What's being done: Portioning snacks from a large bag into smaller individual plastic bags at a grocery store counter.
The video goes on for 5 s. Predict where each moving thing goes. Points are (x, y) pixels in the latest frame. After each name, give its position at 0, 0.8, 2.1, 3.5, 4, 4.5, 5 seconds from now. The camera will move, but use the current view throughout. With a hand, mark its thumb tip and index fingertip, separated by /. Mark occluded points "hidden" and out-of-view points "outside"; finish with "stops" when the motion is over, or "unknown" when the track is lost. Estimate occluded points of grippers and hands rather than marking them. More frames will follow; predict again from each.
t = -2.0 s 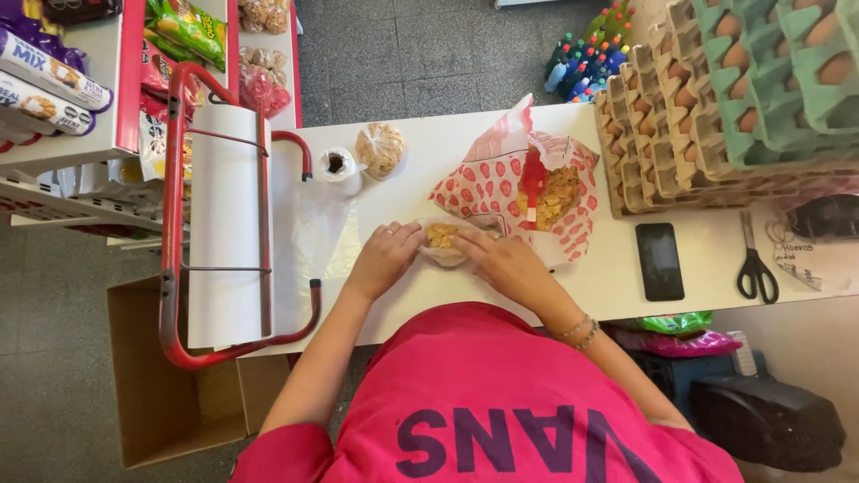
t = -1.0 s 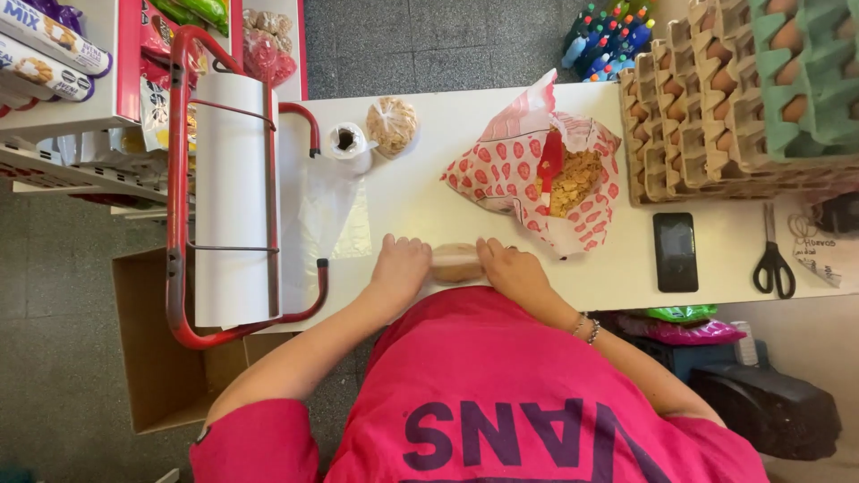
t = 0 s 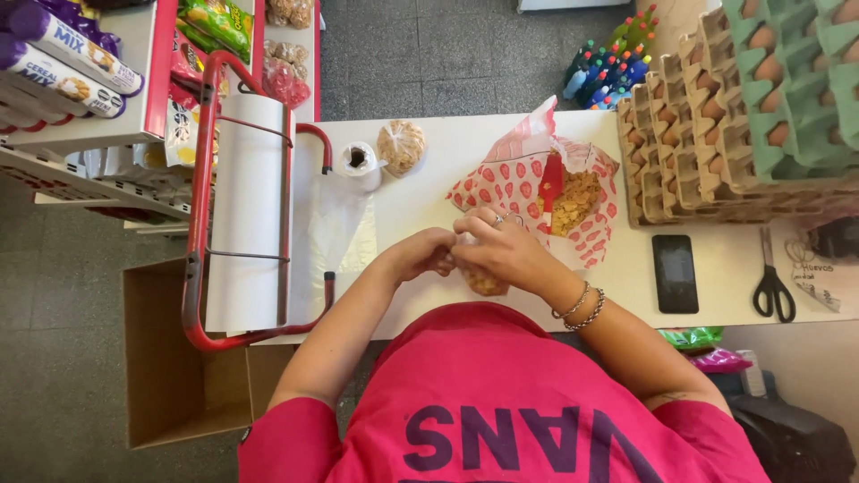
small clear bag of cereal flakes: (482, 274) (463, 262) (453, 254) (467, 270) (466, 256) (461, 258) (453, 240)
left hand: (457, 248)/(458, 251) (458, 232)/(460, 222) (448, 243)/(458, 241) (473, 242)/(472, 236) (466, 250)/(464, 247) (462, 236)/(475, 230) (451, 232)/(449, 233)
right hand: (462, 254)/(456, 254) (468, 222)/(461, 219) (463, 249)/(453, 244) (477, 240)/(475, 239) (474, 244)/(468, 239) (474, 231)/(471, 224) (458, 251)/(467, 244)

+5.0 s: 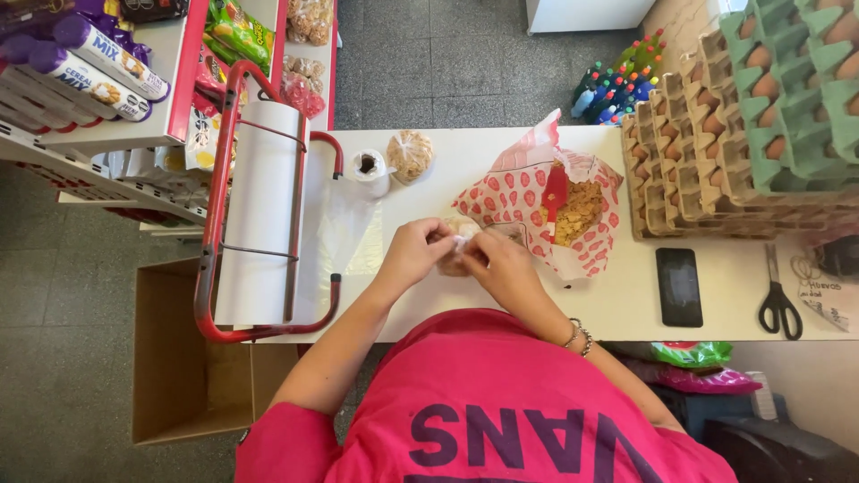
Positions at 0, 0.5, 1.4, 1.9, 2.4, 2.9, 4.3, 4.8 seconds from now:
small clear bag of cereal flakes: (456, 247) (452, 262) (459, 270) (457, 167) (450, 167) stops
small clear plastic bag: (346, 229) (346, 229) (346, 229) (346, 229) (346, 229) (346, 229) (384, 225) (434, 259)
left hand: (454, 240)/(452, 241) (451, 258)/(451, 253) (455, 295)/(467, 254) (448, 177)/(472, 161) (558, 179)/(569, 130) (524, 205)/(529, 205) (408, 235)/(409, 235) (465, 287)/(453, 257)
right hand: (461, 258)/(469, 251) (454, 257)/(466, 261) (485, 291)/(484, 289) (518, 299)/(514, 298) (579, 187)/(599, 159) (634, 207)/(621, 201) (473, 256)/(462, 250) (461, 264)/(472, 261)

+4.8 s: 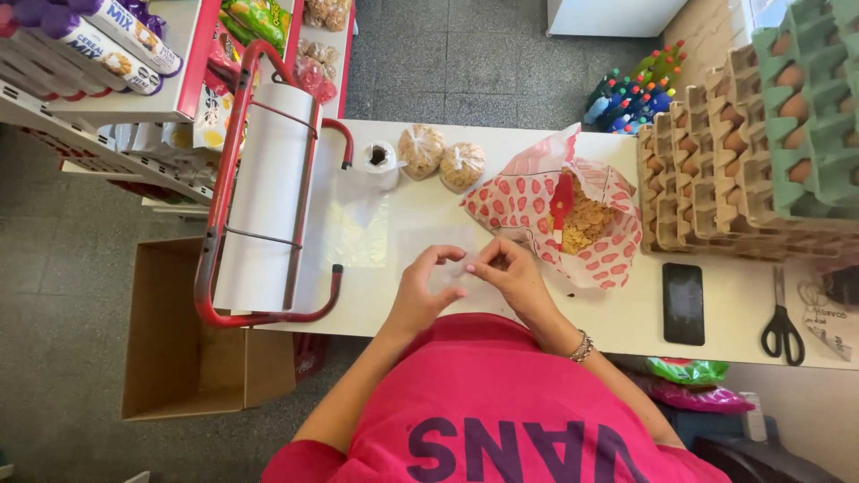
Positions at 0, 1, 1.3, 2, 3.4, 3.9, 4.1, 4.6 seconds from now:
large pink patterned snack bag: (557, 212) (557, 212) (557, 212) (557, 212) (557, 212) (554, 203) (559, 205) (559, 194)
red plastic scoop: (561, 203) (561, 203) (561, 203) (561, 203) (565, 195) (576, 188) (596, 208) (567, 180)
small clear plastic bag: (440, 258) (481, 266) (486, 268) (517, 323) (475, 251) (486, 254) stops
left hand: (471, 290)/(460, 257) (464, 268)/(464, 249) (471, 273)/(476, 268) (482, 333)/(491, 332) (485, 292)/(486, 268) (475, 215)/(479, 190) (481, 219)/(488, 181) (543, 139)/(534, 139)
right hand: (467, 265)/(479, 262) (512, 260)/(504, 245) (504, 253)/(501, 228) (555, 265)/(546, 287) (564, 225)/(565, 230) (581, 223)/(588, 213) (605, 223)/(609, 223) (575, 209)/(572, 210)

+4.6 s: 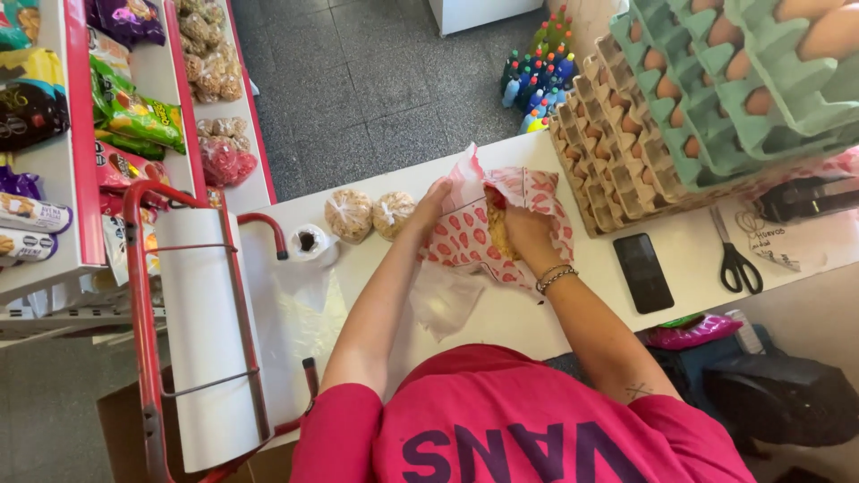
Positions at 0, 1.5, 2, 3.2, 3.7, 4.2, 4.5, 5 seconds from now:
large pink patterned snack bag: (491, 223) (491, 241) stops
red plastic scoop: (497, 200) (519, 248) (505, 264) (422, 280) (407, 278) (441, 273) (466, 271) (550, 265)
small clear plastic bag: (444, 301) (432, 314) (450, 312) (405, 323) (411, 325) (422, 324) (421, 304) (428, 305)
left hand: (457, 177)/(451, 173) (415, 294)/(420, 276) (428, 305)/(432, 276) (386, 346)/(394, 315) (391, 356)/(391, 313) (402, 336)/(414, 320) (421, 321)/(429, 297) (430, 289)/(435, 281)
right hand: (515, 221)/(512, 222) (550, 268)/(542, 268) (542, 283)/(529, 286) (428, 316)/(444, 285) (431, 308)/(439, 297) (452, 311)/(466, 297) (468, 307)/(482, 291) (572, 286)/(578, 287)

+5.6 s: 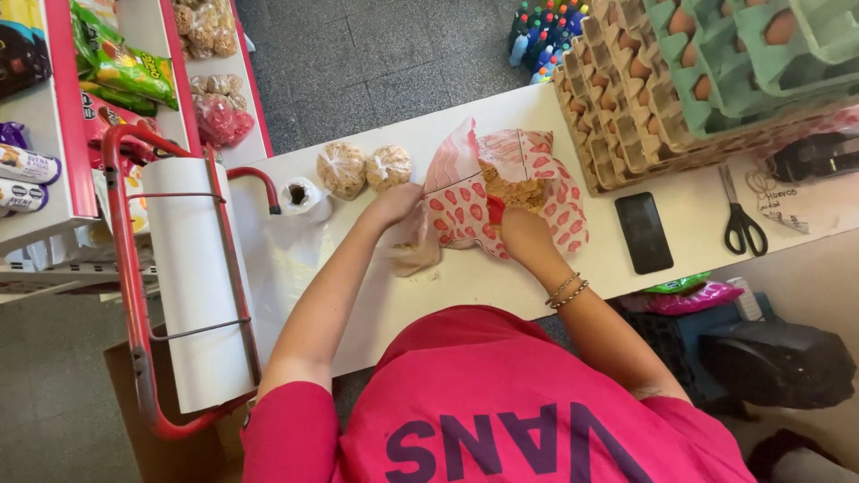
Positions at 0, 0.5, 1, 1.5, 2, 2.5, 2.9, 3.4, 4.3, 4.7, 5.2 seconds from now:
red plastic scoop: (495, 212) (504, 212) (512, 212) (527, 208) (525, 213) (437, 243) (412, 249) (508, 218) (498, 213) (514, 185) (488, 200)
small clear plastic bag: (416, 251) (416, 251) (413, 246) (410, 246) (408, 251) (405, 253) (402, 253) (404, 248) (404, 238) stops
left hand: (420, 197)/(423, 197) (439, 191)/(429, 177) (391, 248)/(408, 241) (407, 276)/(409, 282) (386, 252)/(389, 245) (379, 253)/(389, 230) (378, 260)/(389, 232) (387, 246)/(392, 223) (466, 234)/(449, 218) (471, 247)/(428, 207) (442, 221)/(420, 191)
right hand: (509, 229)/(508, 229) (451, 218)/(447, 221) (525, 222)/(518, 218) (553, 227)/(542, 233) (555, 230)/(552, 246) (469, 249)/(480, 270) (430, 246)/(435, 245) (539, 245)/(544, 234) (515, 239)/(510, 217) (527, 205)/(526, 185) (492, 216)/(483, 191)

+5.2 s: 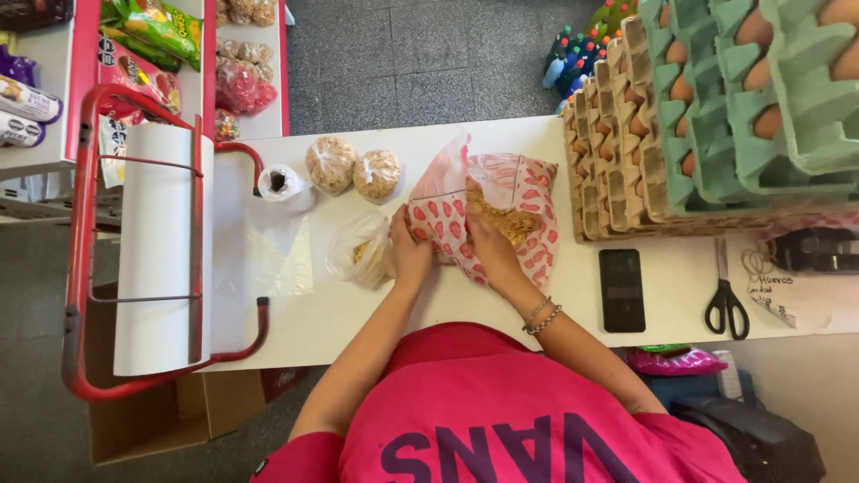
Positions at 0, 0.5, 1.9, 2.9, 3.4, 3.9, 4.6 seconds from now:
large pink patterned snack bag: (483, 212) (497, 223) (475, 229) (475, 229) (475, 229) (495, 224) (507, 230)
red plastic scoop: (468, 228) hidden (519, 250) (510, 258) (505, 262) hidden hidden
small clear plastic bag: (361, 251) (361, 251) (372, 266) (362, 259) (363, 262) (371, 253) (371, 253)
left hand: (420, 238)/(404, 204) (432, 271)/(416, 221) (351, 254)/(371, 233) (344, 250)/(359, 229) (346, 290)/(340, 298) (445, 285)/(417, 216) (446, 257)/(414, 211)
right hand: (469, 245)/(466, 218) (486, 252)/(478, 240) (552, 285)/(538, 271) (400, 260)/(402, 264) (530, 300)/(539, 302) (497, 227)/(497, 198) (446, 257)/(443, 255)

